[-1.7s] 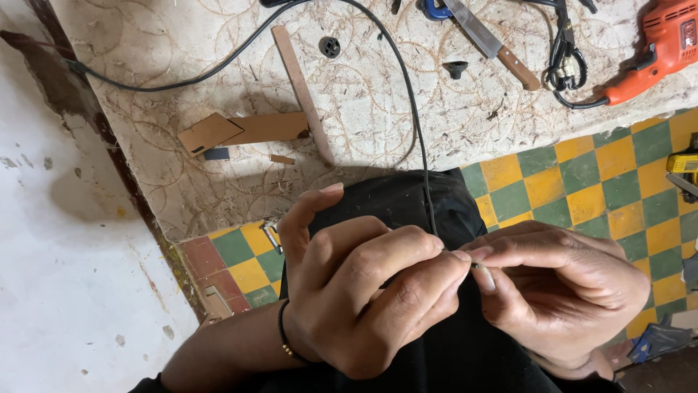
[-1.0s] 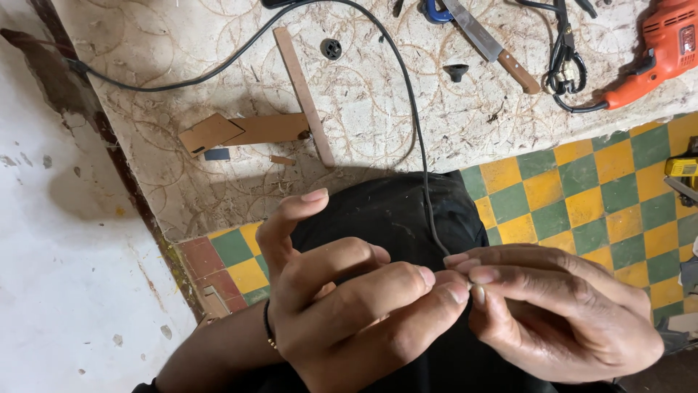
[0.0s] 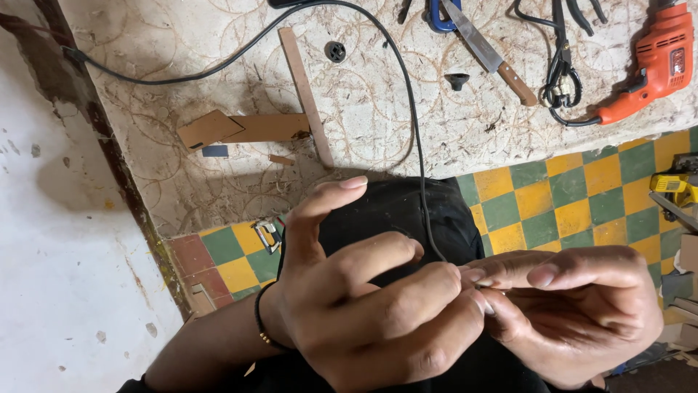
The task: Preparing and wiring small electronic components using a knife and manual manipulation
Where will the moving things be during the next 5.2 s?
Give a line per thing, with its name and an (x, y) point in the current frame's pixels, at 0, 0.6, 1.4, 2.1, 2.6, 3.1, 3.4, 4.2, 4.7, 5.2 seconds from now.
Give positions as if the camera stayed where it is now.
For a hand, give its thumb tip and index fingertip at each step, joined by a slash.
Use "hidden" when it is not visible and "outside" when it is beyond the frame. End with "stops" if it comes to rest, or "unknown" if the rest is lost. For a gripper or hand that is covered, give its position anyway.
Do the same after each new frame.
black electrical cable: (371, 17) (375, 16) (373, 15) (376, 10) (383, 8) (377, 10) (377, 11) (387, 7) (389, 5) (426, 3)
left hand: (472, 290)/(475, 300) (471, 278)/(474, 289) (474, 286)/(477, 274) (467, 266)/(484, 253) (468, 266)/(494, 250) (483, 277)/(486, 263) (476, 275)/(475, 264) (460, 266)/(462, 252) (487, 252)/(481, 222) (491, 237)/(491, 225)
right hand: (488, 305)/(560, 283) (495, 299)/(563, 276) (493, 298)/(557, 275) (482, 281)/(507, 253) (485, 265)/(511, 266) (492, 253)/(506, 262) (481, 249)/(494, 261) (456, 265)/(479, 239) (504, 220)/(513, 219) (510, 242)/(511, 191)

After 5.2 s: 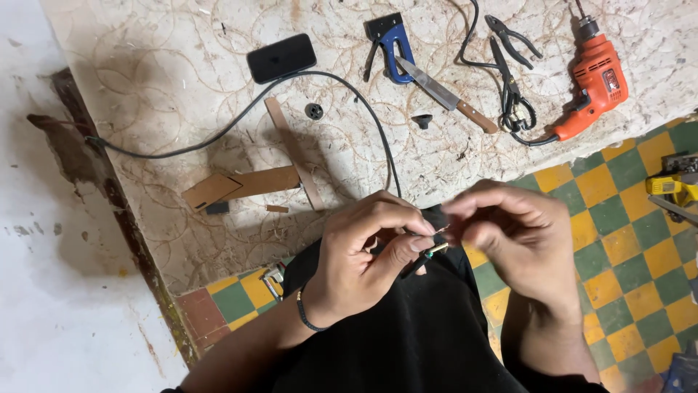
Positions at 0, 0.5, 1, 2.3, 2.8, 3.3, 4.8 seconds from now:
black electrical cable: (342, 81) (349, 78) (337, 83) (318, 79) (315, 81) (327, 81) (342, 79)
left hand: (431, 242)/(426, 231) (423, 239)/(421, 231) (397, 233)/(400, 223) (419, 259)/(417, 255) (420, 256)/(416, 248) (424, 253)/(422, 244) (421, 227)/(426, 205)
right hand: (455, 246)/(450, 205) (427, 251)/(432, 243) (410, 249)/(423, 233) (432, 251)/(443, 254) (441, 241)/(446, 242) (440, 240)/(445, 229) (438, 220)/(440, 220)

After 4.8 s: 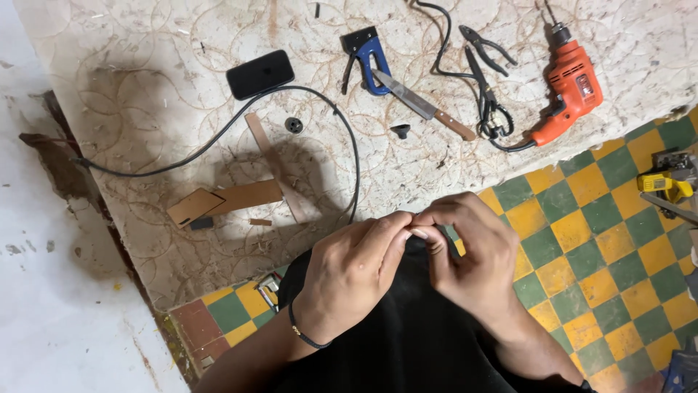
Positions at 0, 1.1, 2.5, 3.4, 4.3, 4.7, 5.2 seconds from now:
black electrical cable: (318, 94) (332, 89) (262, 88) (253, 95) (269, 102) (288, 102) (315, 96)
large black scissors: (487, 98) (487, 98) (544, 104) (540, 207) (484, 110) (537, 85) (537, 85)
left hand: (401, 234)/(404, 212) (465, 239)/(463, 253) (520, 200)/(530, 196) (525, 229)/(529, 213) (465, 204)/(450, 199) (466, 235)/(469, 213) (445, 264)/(446, 252)
right hand: (419, 227)/(420, 227) (478, 224)/(478, 222) (529, 182)/(515, 130) (506, 241)/(546, 166) (470, 165)/(479, 136) (476, 224)/(488, 203) (465, 239)/(460, 244)

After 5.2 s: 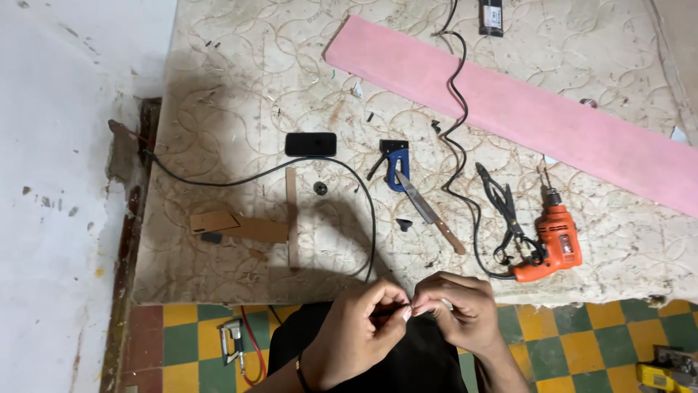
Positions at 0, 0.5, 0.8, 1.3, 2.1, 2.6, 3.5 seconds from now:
black electrical cable: (339, 163) (360, 148) (364, 148) (365, 157) (354, 164) (358, 167) (356, 170)
left hand: (402, 319)/(404, 308) (370, 282)/(366, 259) (382, 283)/(381, 268) (358, 299)/(362, 293) (380, 296)/(379, 284) (379, 299)/(383, 286) (383, 307)/(377, 293)
right hand: (425, 307)/(419, 308) (403, 290)/(410, 272) (388, 287)/(392, 274) (388, 302)/(393, 299) (400, 305)/(403, 294) (397, 306)/(404, 295) (393, 309)/(402, 299)

